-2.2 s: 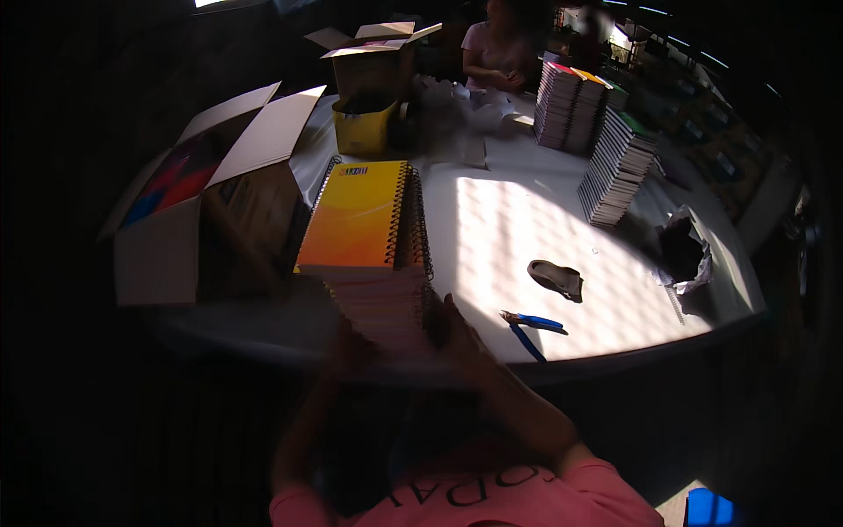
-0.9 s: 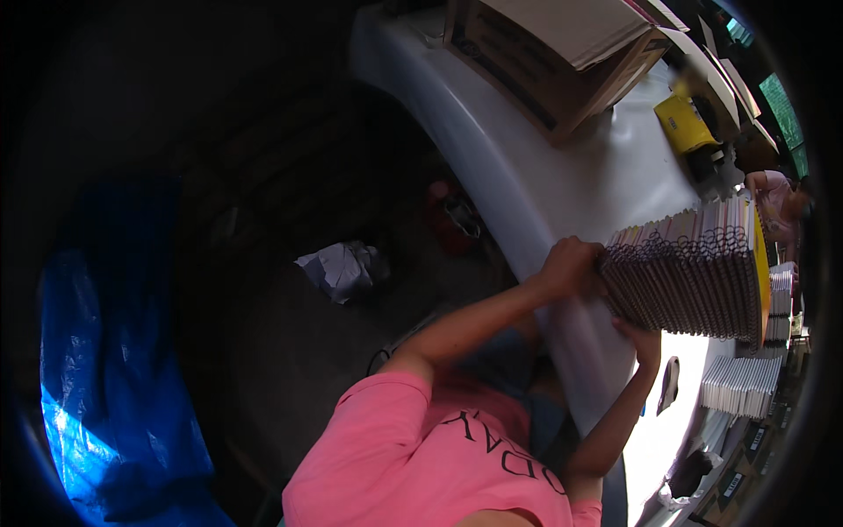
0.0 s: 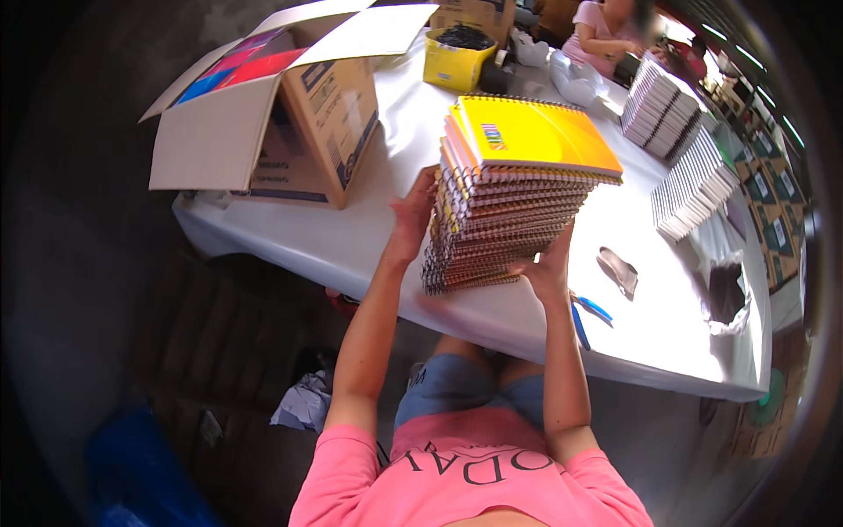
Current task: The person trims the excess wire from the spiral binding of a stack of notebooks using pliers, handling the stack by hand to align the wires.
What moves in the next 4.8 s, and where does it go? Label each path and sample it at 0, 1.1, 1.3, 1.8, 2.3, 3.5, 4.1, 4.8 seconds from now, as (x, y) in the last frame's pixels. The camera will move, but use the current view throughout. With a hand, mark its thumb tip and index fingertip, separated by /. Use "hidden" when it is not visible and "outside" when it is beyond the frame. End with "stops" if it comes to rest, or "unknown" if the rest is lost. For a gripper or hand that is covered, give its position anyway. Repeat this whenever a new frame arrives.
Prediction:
stack of yellow spiral notebooks: (511, 191) (489, 183) (495, 184) (497, 190) (493, 189) (498, 196) (506, 205) (491, 213)
left hand: (384, 198)/(445, 161) (401, 167)/(440, 192) (402, 165)/(443, 192) (409, 165)/(452, 194) (413, 159)/(459, 191) (404, 167)/(459, 201) (410, 177)/(459, 215) (396, 188)/(448, 216)
right hand: (509, 256)/(561, 201) (421, 289)/(434, 293) (425, 292)/(438, 296) (461, 298)/(467, 294) (452, 297)/(466, 297) (453, 291)/(477, 298) (487, 306)/(550, 243) (464, 313)/(546, 253)

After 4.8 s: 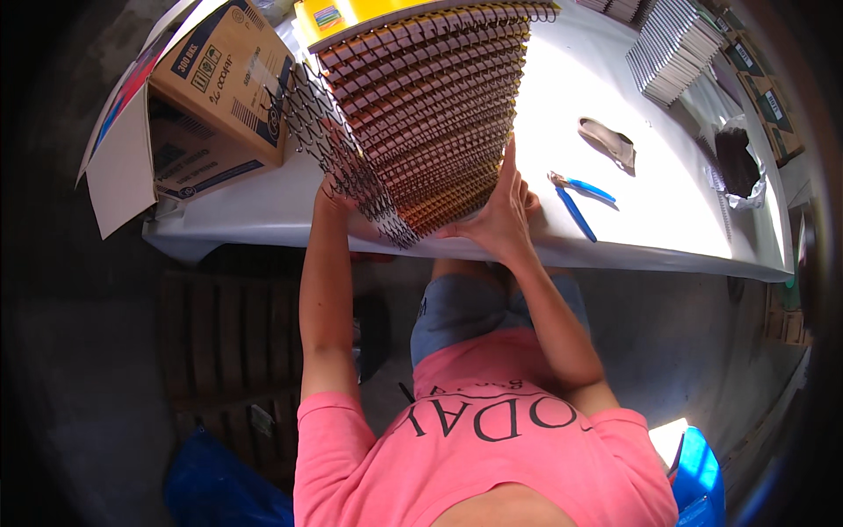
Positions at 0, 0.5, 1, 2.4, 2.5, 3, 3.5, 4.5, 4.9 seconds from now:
blue-handled pliers: (574, 195) (574, 195) (571, 196) (447, 248) (452, 249) (452, 249) (445, 247) stops
left hand: (320, 124)/(393, 131) (327, 120)/(394, 125) (363, 231)/(353, 205) (408, 236)/(386, 220) (410, 237)/(398, 222) (406, 239)/(410, 236) (410, 242)/(410, 234) (401, 239)/(401, 229) (398, 239)/(401, 222)
right hand: (439, 231)/(513, 139) (428, 229)/(501, 153) (558, 214)/(592, 182) (458, 265)/(463, 239) (459, 265)/(466, 236) (459, 260)/(464, 227) (453, 261)/(458, 236) (457, 261)/(456, 233) (452, 256)/(457, 219)

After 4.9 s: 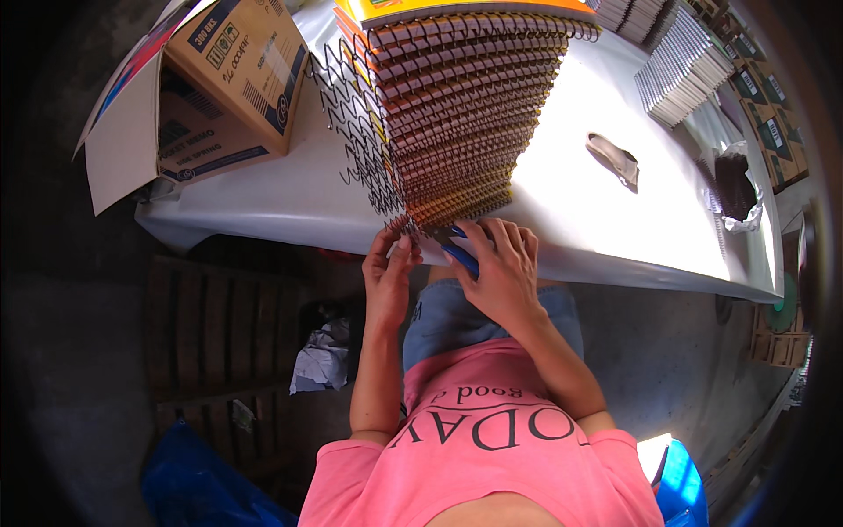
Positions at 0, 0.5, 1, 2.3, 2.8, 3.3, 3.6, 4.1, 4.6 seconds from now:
blue-handled pliers: (452, 244) (447, 245) (454, 250) (448, 239) (449, 243) (444, 237) (441, 235) (446, 230) (440, 227)
left hand: (403, 238)/(406, 222) (402, 236)/(407, 228) (406, 234)/(400, 213) (403, 235)/(407, 226) (340, 248)/(354, 239) (383, 223)/(392, 212) (397, 219)/(396, 213) stops
right hand: (456, 259)/(464, 222) (454, 262)/(459, 225) (463, 264)/(465, 227) (464, 254)/(464, 232) (455, 254)/(459, 226) (448, 253)/(459, 214) (444, 252)/(453, 223) (451, 243)/(462, 206) (438, 239)/(453, 209)

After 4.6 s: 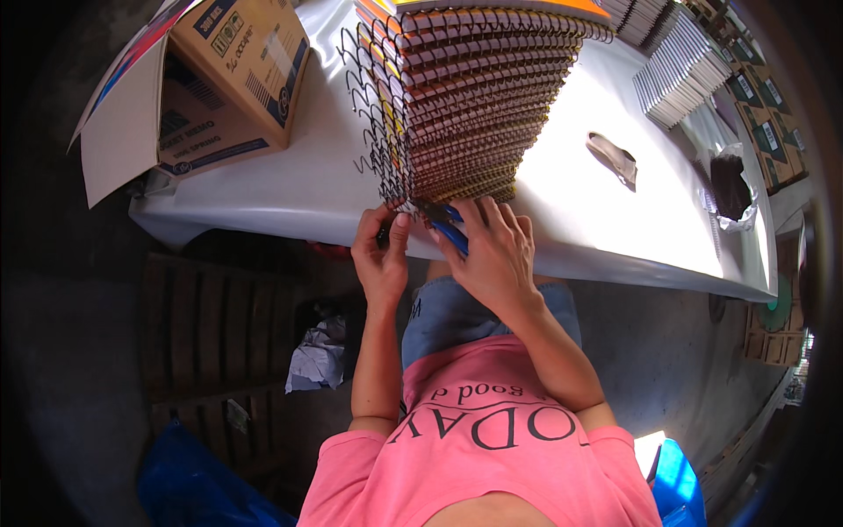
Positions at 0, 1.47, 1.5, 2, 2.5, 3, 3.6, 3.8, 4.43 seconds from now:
blue-handled pliers: (444, 221) (490, 234) (486, 233) (456, 219) (452, 214) (459, 213) (460, 212) (457, 210) (449, 204)
left hand: (403, 215)/(400, 206) (420, 204)/(384, 173) (418, 196)/(387, 170) (398, 173)/(392, 165) (402, 173)/(391, 163) (400, 175)/(394, 169) (394, 179)/(391, 167) stops
right hand: (443, 233)/(457, 204) (483, 250)/(491, 208) (480, 250)/(487, 208) (459, 237)/(466, 193) (460, 229)/(458, 195) (458, 229)/(467, 186) (461, 230)/(469, 191) (454, 226)/(469, 184) (449, 225)/(461, 192)

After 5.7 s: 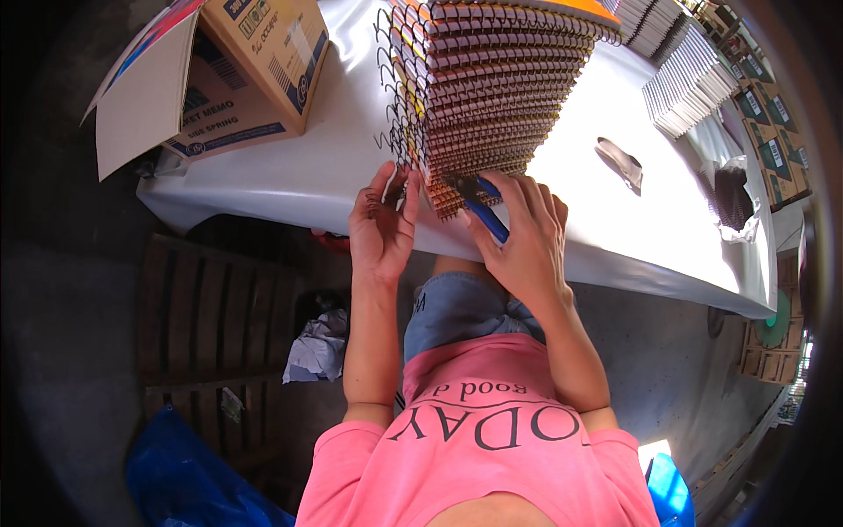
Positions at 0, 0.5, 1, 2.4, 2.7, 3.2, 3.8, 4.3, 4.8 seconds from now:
blue-handled pliers: (479, 202) (466, 191) (467, 191) (505, 219) (531, 239) (529, 246) (477, 181) stops
left hand: (373, 173)/(394, 165) (411, 165)/(407, 154) (414, 159)/(407, 149) (328, 241)/(335, 233) (309, 321)/(314, 313) (283, 293)/(277, 291) (412, 135)/(400, 124) (414, 137)/(400, 125) (408, 146)/(399, 127)
right hand: (472, 216)/(489, 174) (461, 207)/(482, 166) (468, 212)/(475, 177) (496, 234)/(506, 196) (520, 254)/(527, 220) (524, 260)/(530, 218) (478, 201)/(493, 157) (477, 195)/(483, 161) (467, 197)/(488, 152)

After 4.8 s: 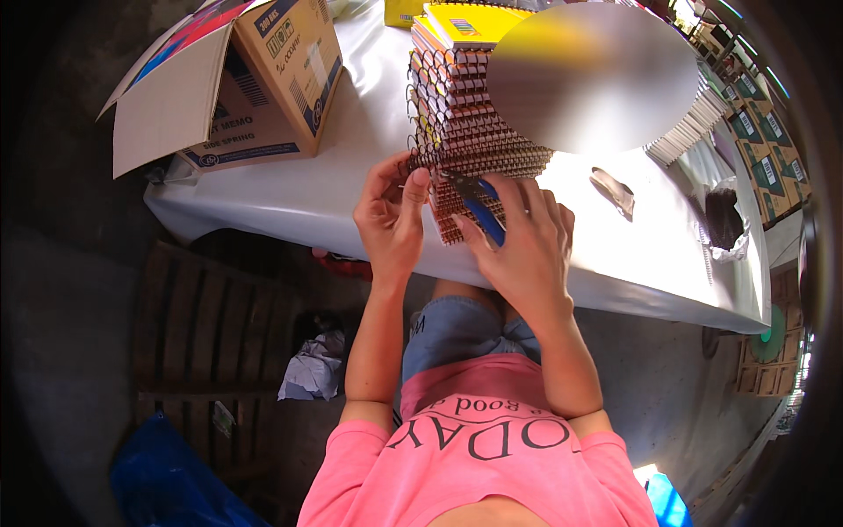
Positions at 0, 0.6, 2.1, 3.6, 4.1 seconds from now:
blue-handled pliers: (478, 202) (494, 206) (478, 189) (530, 197) (556, 213)
left hand: (420, 173)/(411, 156) (418, 176)/(410, 157) (422, 158)/(419, 149) (309, 266)/(318, 258) (279, 332)/(289, 332)
right hand: (470, 222)/(491, 182) (480, 219)/(501, 182) (470, 209)/(492, 166) (495, 218)/(516, 171) (530, 225)/(540, 186)

